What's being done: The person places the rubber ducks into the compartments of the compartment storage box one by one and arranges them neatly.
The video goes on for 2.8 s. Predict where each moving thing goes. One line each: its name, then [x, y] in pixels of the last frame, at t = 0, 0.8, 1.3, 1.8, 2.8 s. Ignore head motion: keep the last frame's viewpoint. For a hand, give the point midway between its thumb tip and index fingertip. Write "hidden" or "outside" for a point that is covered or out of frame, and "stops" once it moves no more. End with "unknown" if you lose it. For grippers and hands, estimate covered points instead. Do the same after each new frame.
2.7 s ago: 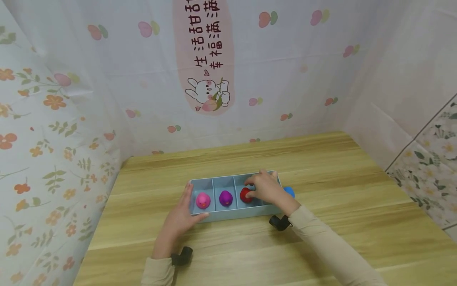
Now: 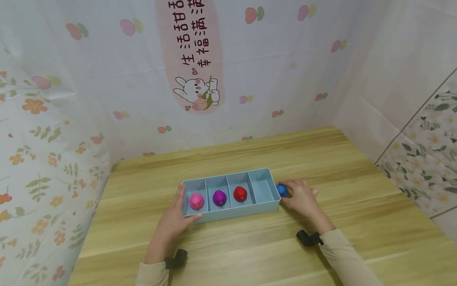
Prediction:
blue rubber duck: [282, 191] [283, 190] [283, 181] [278, 175] [262, 189]
right hand: [284, 191] [283, 190] [284, 182] [278, 177] [263, 190]

